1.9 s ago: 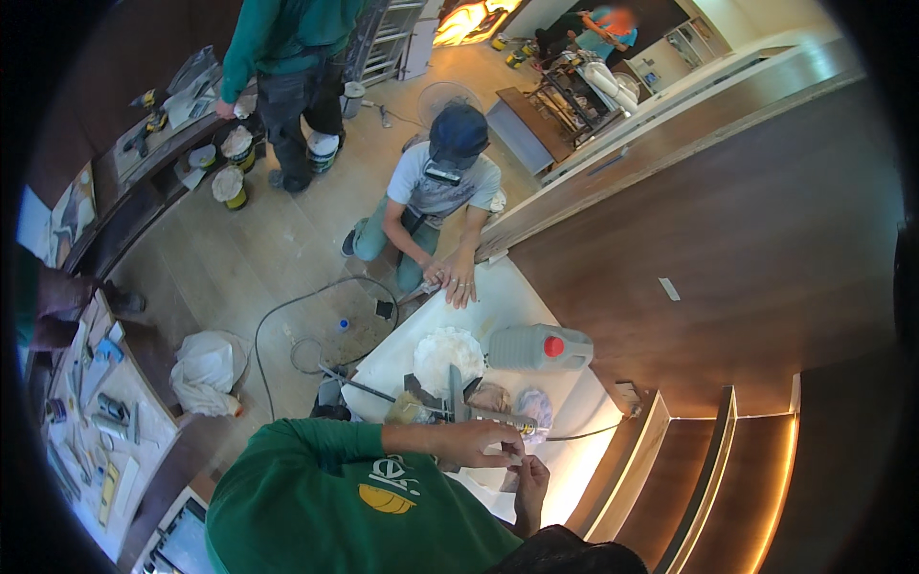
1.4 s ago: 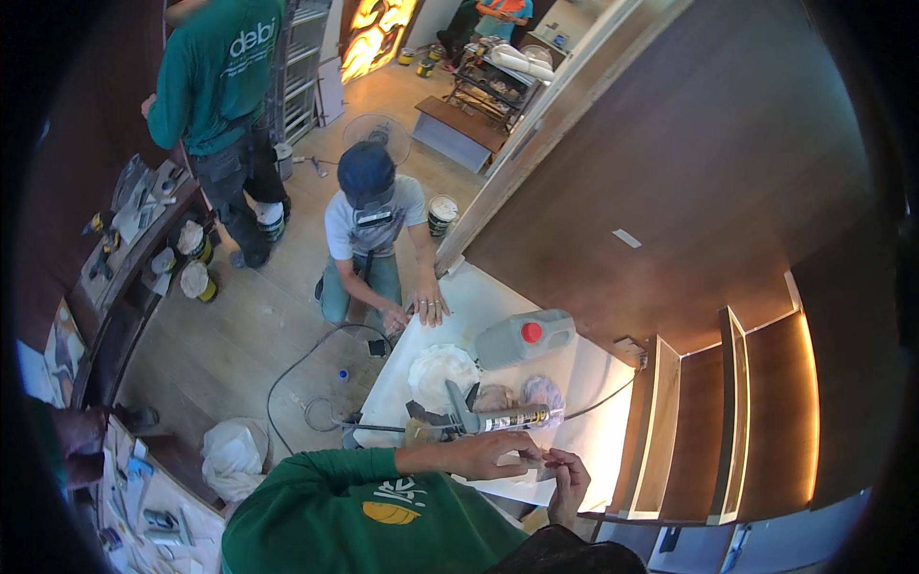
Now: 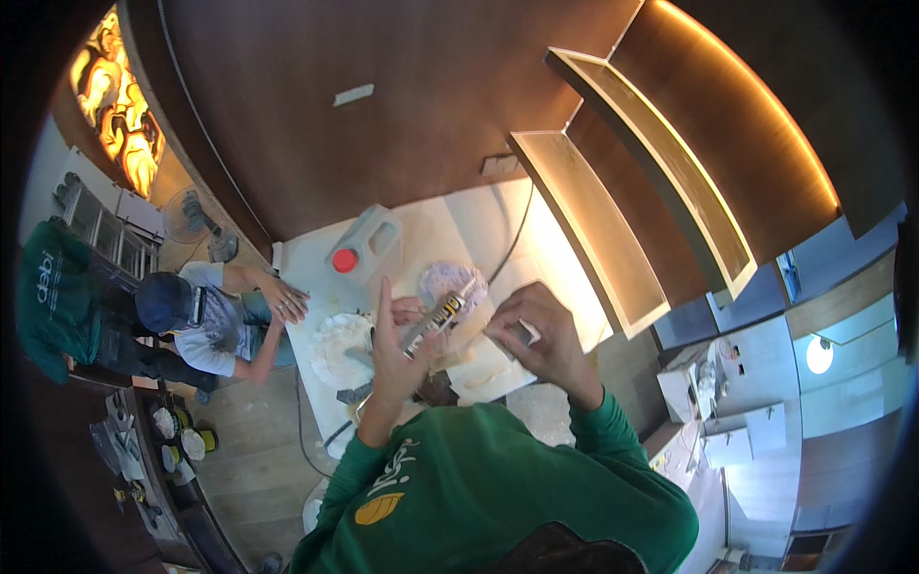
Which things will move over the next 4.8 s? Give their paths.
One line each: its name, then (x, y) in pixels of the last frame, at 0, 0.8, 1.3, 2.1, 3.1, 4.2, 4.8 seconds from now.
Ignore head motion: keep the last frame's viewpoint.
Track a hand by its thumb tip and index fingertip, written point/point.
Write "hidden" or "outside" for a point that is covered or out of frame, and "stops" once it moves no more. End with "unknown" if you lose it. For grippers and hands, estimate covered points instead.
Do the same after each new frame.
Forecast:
roll of masking tape: (459, 336) (456, 305) (456, 276) hidden hidden hidden hidden
left hand: (439, 332)/(400, 285) (434, 335)/(415, 304) (462, 286)/(453, 260) (479, 157)/(487, 147) (480, 155)/(479, 151) (476, 155)/(480, 146) (474, 153)/(481, 143)
right hand: (494, 333)/(499, 322) (513, 238)/(514, 229) (543, 182)/(545, 183) (565, 141)/(568, 145) stops

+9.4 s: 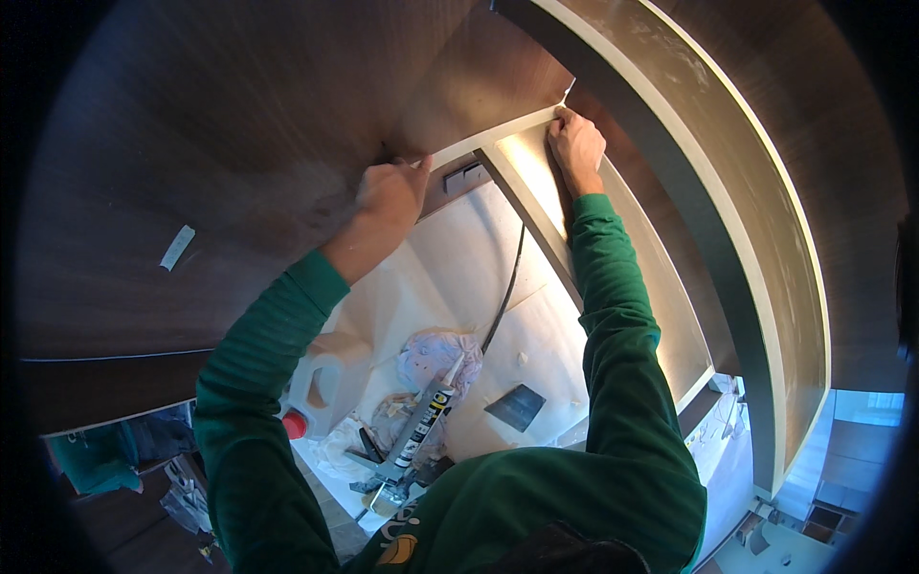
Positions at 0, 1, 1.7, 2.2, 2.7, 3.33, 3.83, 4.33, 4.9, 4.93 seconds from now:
left hand: (411, 176)/(421, 159) (412, 182)/(423, 163) (409, 181)/(422, 161) (413, 179)/(420, 164) (420, 176)/(422, 169) (414, 189)/(431, 165) (415, 196)/(435, 166) stops
right hand: (559, 119)/(558, 111) (559, 121)/(558, 112) (559, 120)/(558, 113) (559, 120)/(558, 113) (519, 154)/(509, 138) (532, 144)/(529, 124) stops

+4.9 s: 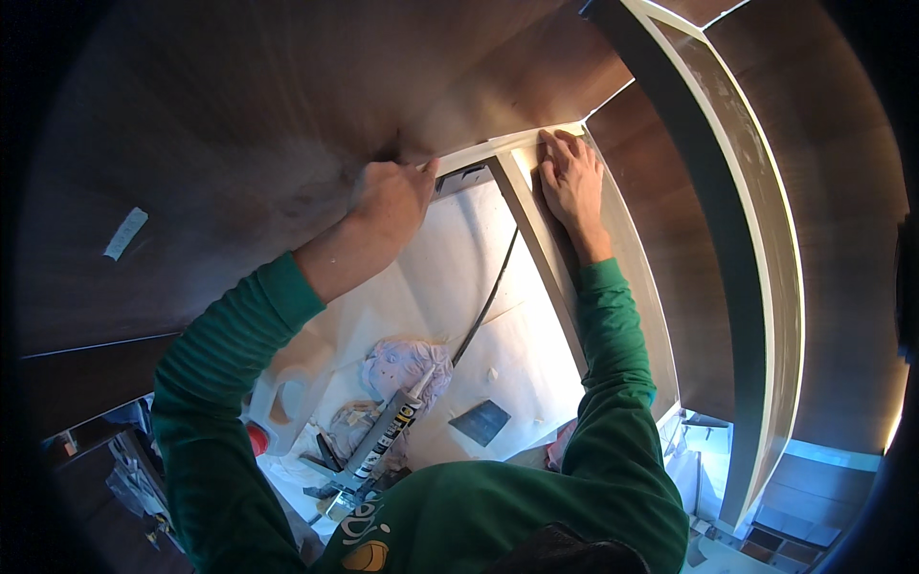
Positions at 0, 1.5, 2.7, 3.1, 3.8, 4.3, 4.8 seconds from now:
roll of masking tape: hidden (408, 210) hidden (404, 181) (463, 179) stops
dark flat metal scraper: (480, 422) hidden (475, 430) (574, 313) (531, 168) (522, 163) (520, 161)
left hand: (409, 191)/(431, 161) (445, 177)/(425, 186) (414, 170)/(415, 161) (432, 156)/(420, 151) (474, 143)/(459, 149) (470, 136)/(458, 144) (473, 136)/(461, 143)
right hand: (548, 160)/(547, 134) (495, 171)/(492, 137) (479, 420)/(485, 407) (587, 299)/(583, 269) (514, 141)/(536, 135) (500, 137)/(527, 125) (500, 134)/(525, 123)

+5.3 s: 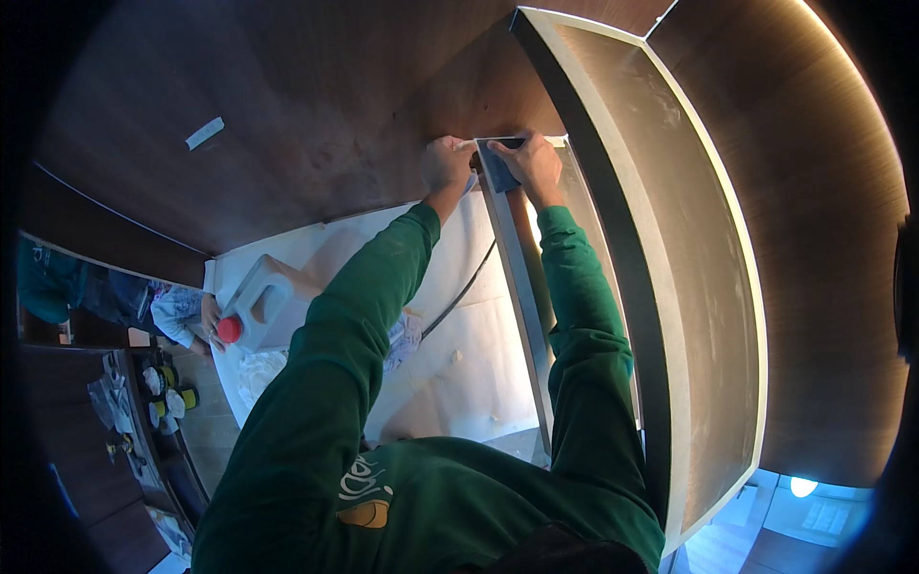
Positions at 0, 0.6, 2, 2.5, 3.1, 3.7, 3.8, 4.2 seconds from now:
roll of masking tape: (470, 179) hidden hidden (449, 196) (458, 193) (463, 187) (465, 184) hidden

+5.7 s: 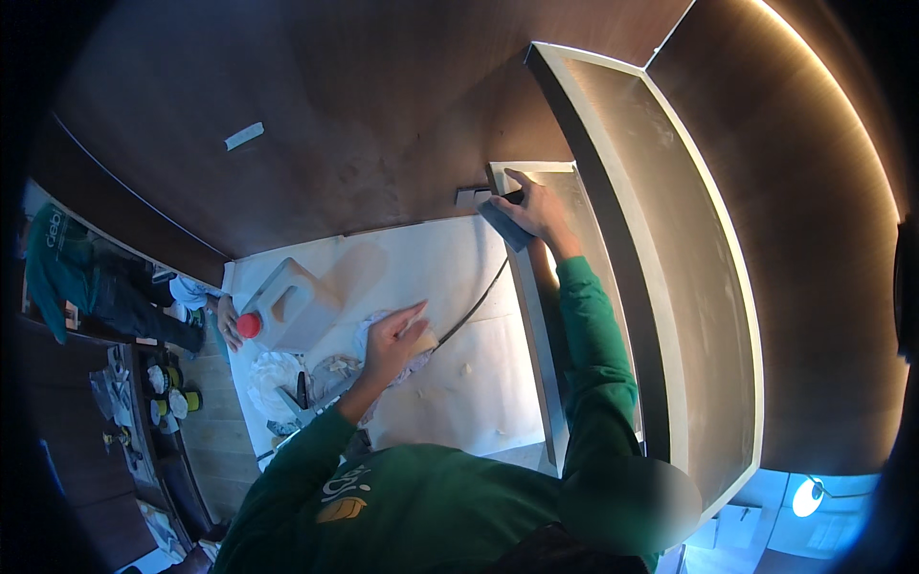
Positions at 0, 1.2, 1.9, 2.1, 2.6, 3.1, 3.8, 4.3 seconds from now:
roll of masking tape: (421, 340) (267, 489) (292, 503) (298, 516) (322, 520) (330, 485) (373, 523) (461, 562)
dark flat metal scraper: (507, 220) (411, 413) stops
left hand: (425, 322)/(423, 301) (278, 492)/(251, 455) (250, 495)/(205, 453) (262, 506)/(204, 475) (257, 485)/(207, 482) (248, 456)/(275, 444) (317, 455)/(322, 452) (403, 505)/(408, 499)
right hand: (495, 202)/(512, 173) (335, 472)/(338, 455) (299, 503)/(304, 490) (303, 517)/(310, 503) (316, 528)/(319, 513) (311, 509)/(315, 496) (355, 544)/(365, 527) (452, 572)/(465, 562)

